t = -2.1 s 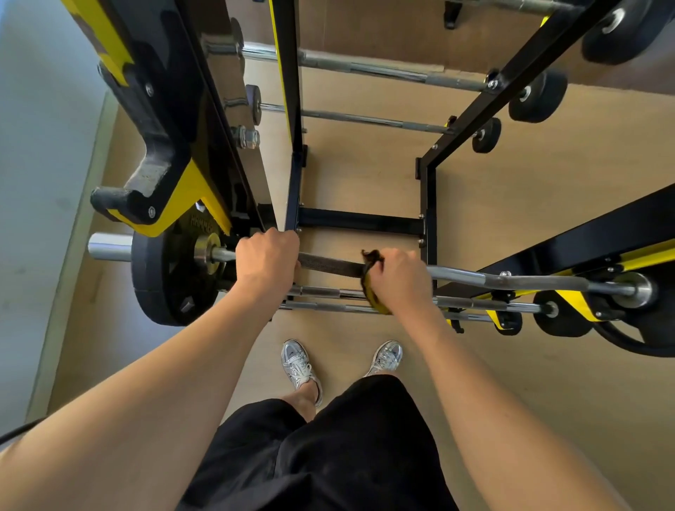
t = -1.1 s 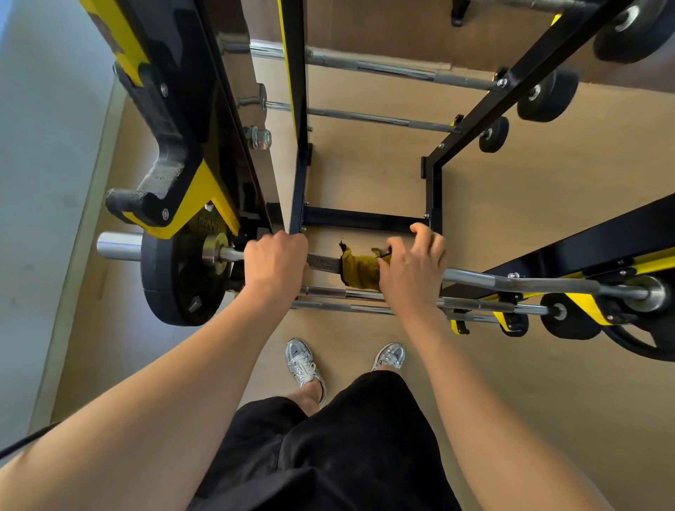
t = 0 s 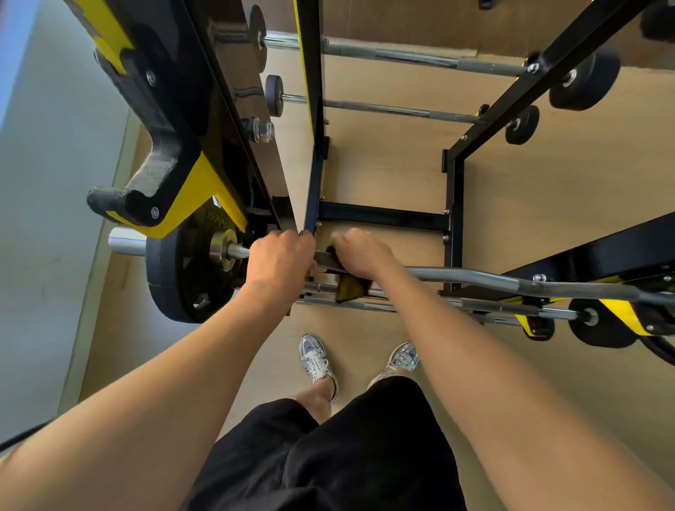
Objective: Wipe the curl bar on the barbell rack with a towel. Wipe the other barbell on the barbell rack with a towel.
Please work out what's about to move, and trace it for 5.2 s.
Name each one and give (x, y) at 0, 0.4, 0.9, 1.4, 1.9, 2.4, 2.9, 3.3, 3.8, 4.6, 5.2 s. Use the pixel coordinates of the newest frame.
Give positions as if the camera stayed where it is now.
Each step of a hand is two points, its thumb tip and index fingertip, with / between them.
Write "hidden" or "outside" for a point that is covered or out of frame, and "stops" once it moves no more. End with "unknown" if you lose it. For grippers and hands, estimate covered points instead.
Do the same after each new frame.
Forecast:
yellow and grey towel: (349, 280) (403, 283) (359, 271) (403, 312) (461, 366) (446, 381) (377, 338) (354, 288) (362, 309) (405, 312) (431, 309)
left hand: (310, 257)/(300, 242) (317, 256)/(300, 245) (315, 258)/(296, 249) (297, 266)/(300, 254) (473, 363)/(455, 365) (418, 352)/(437, 349) (341, 303)/(342, 303) (347, 273)/(347, 268) (350, 277)/(348, 273) (351, 277)/(351, 278) (351, 282)/(353, 292)
right hand: (336, 234)/(343, 260) (394, 259)/(402, 267) (355, 259)/(362, 263) (349, 264)/(350, 267) (487, 325)/(451, 322) (456, 395)/(460, 358) (396, 334)/(414, 314) (365, 284)/(364, 282) (347, 292)/(353, 284) (387, 293)/(402, 293) (421, 300)/(433, 299)

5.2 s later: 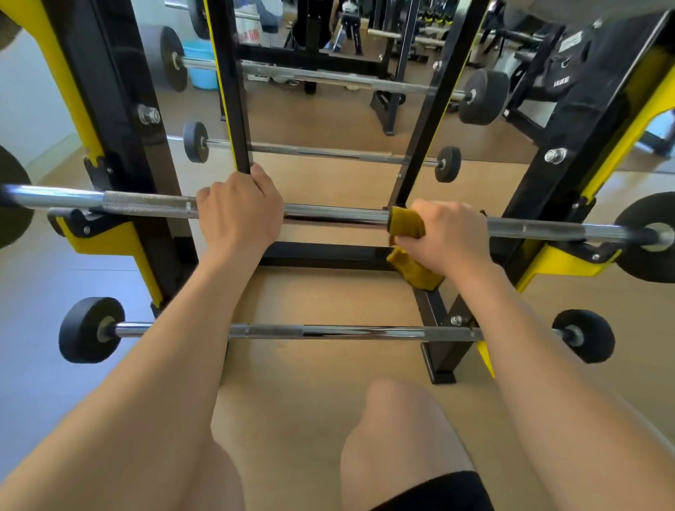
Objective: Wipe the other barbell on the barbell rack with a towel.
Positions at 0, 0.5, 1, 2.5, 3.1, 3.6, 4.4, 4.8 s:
yellow and grey towel: (411, 247) (299, 256) (441, 236) (494, 232) (585, 250) (605, 248) (459, 211) (444, 242)
left hand: (251, 164)/(260, 206) (277, 168)/(279, 201) (427, 239)/(425, 214) (470, 224)/(460, 228) (462, 232)/(463, 225) (483, 239)/(490, 220) (436, 228)/(427, 220) (438, 229)/(439, 214)
right hand: (389, 227)/(410, 226) (292, 223)/(299, 213) (456, 205)/(462, 232) (535, 214)/(516, 219) (643, 193)/(666, 199) (612, 225)/(623, 225) (476, 220)/(464, 202) (447, 191)/(451, 212)

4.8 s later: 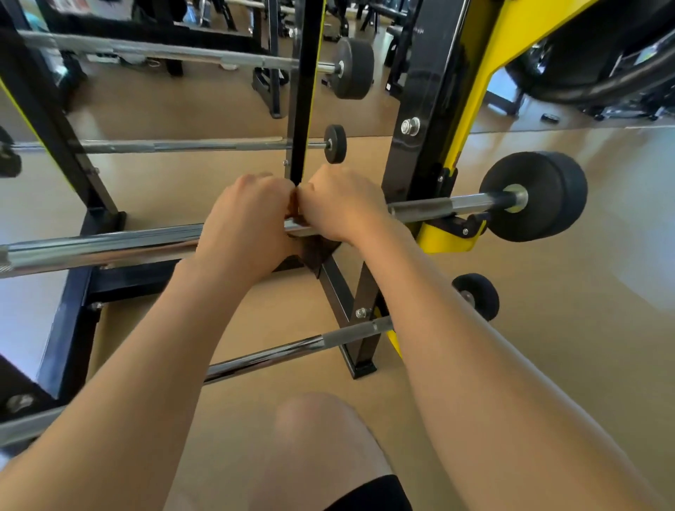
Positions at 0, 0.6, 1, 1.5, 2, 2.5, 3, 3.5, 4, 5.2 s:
yellow and grey towel: (311, 244) (122, 226) (71, 261) (3, 308) outside outside outside outside outside outside
left hand: (298, 231)/(292, 213) (84, 277)/(91, 195) outside outside outside outside outside outside outside outside
right hand: (301, 182)/(312, 206) (122, 225)/(153, 234) outside outside outside outside outside outside outside outside

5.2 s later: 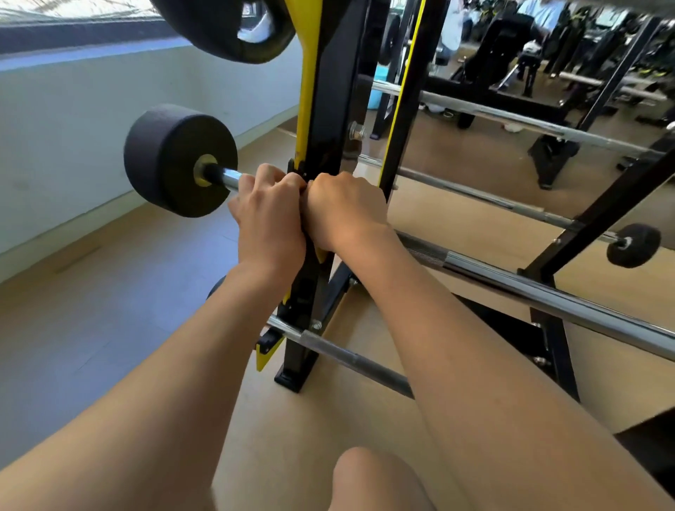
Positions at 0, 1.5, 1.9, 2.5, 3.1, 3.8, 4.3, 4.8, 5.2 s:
yellow and grey towel: (317, 249) (362, 229) (403, 248) (407, 253) (403, 255) (387, 235) (374, 219) (343, 204) (320, 193)
left hand: (282, 212)/(296, 189) (334, 220)/(349, 224) (338, 228)/(353, 225) (340, 228)/(352, 225) (338, 230)/(350, 230) (325, 217)/(340, 196) (287, 223)/(298, 188) (285, 214)/(298, 182) (289, 205)/(293, 167)
right hand: (319, 189)/(321, 197) (384, 210)/(389, 223) (401, 232)/(401, 261) (402, 228)/(406, 253) (411, 220)/(411, 243) (373, 218)/(382, 225) (363, 227)/(376, 224) (350, 199)/(363, 218) (323, 216)/(311, 179)

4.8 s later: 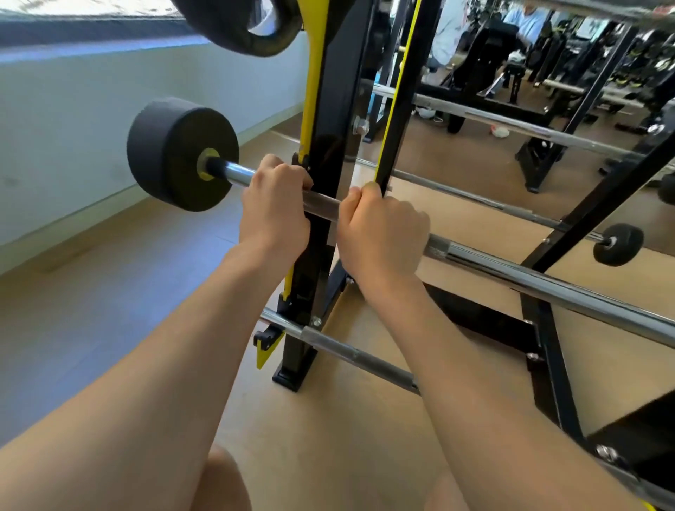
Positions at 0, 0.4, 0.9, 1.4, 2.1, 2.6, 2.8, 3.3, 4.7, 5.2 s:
yellow and grey towel: (347, 197) (324, 187) (308, 188) (314, 205) (444, 257) (603, 308) (659, 329) outside outside outside
left hand: (289, 206)/(302, 175) (294, 198)/(298, 159) (279, 186)/(291, 172) (266, 184)/(284, 174) (386, 201)/(396, 206) (620, 326)/(613, 292) (674, 358)/outside (622, 320)/(621, 324) (664, 336)/(669, 334) outside
right hand: (355, 191)/(366, 211) (327, 209)/(315, 173) (326, 205)/(326, 186) (330, 223)/(317, 186) (447, 267)/(457, 237) (587, 312)/(611, 289) (637, 329)/(667, 306) (647, 346)/outside outside outside

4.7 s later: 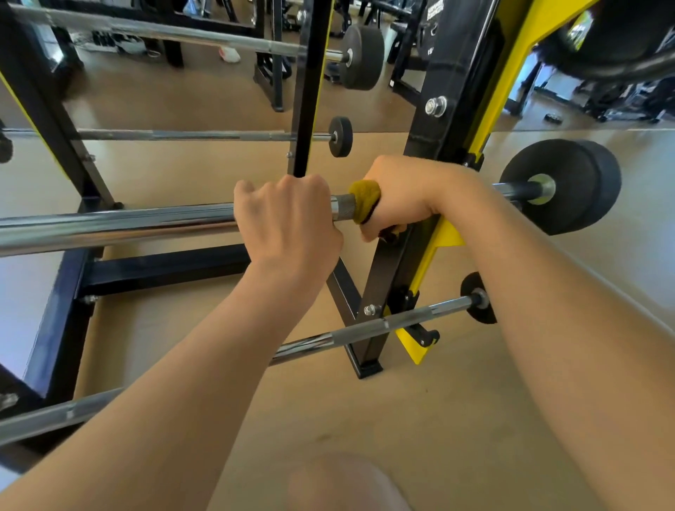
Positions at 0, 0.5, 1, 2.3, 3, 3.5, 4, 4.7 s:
yellow and grey towel: (368, 204) (381, 199) hidden (433, 192) (423, 194) (430, 201) (320, 319) (307, 315)
left hand: (317, 213)/(312, 210) (361, 211)/(355, 189) (349, 210)/(355, 186) (343, 206)/(347, 188) (340, 217)/(345, 197) (343, 217)/(352, 193) (354, 267)/(359, 267) (248, 264)/(252, 274)
right hand: (361, 235)/(368, 226) (365, 205)/(385, 203) (348, 214)/(357, 191) (442, 209)/(442, 167) (461, 202)/(452, 185) (450, 213)/(450, 198) (335, 275)/(329, 285) (329, 325)/(321, 307)

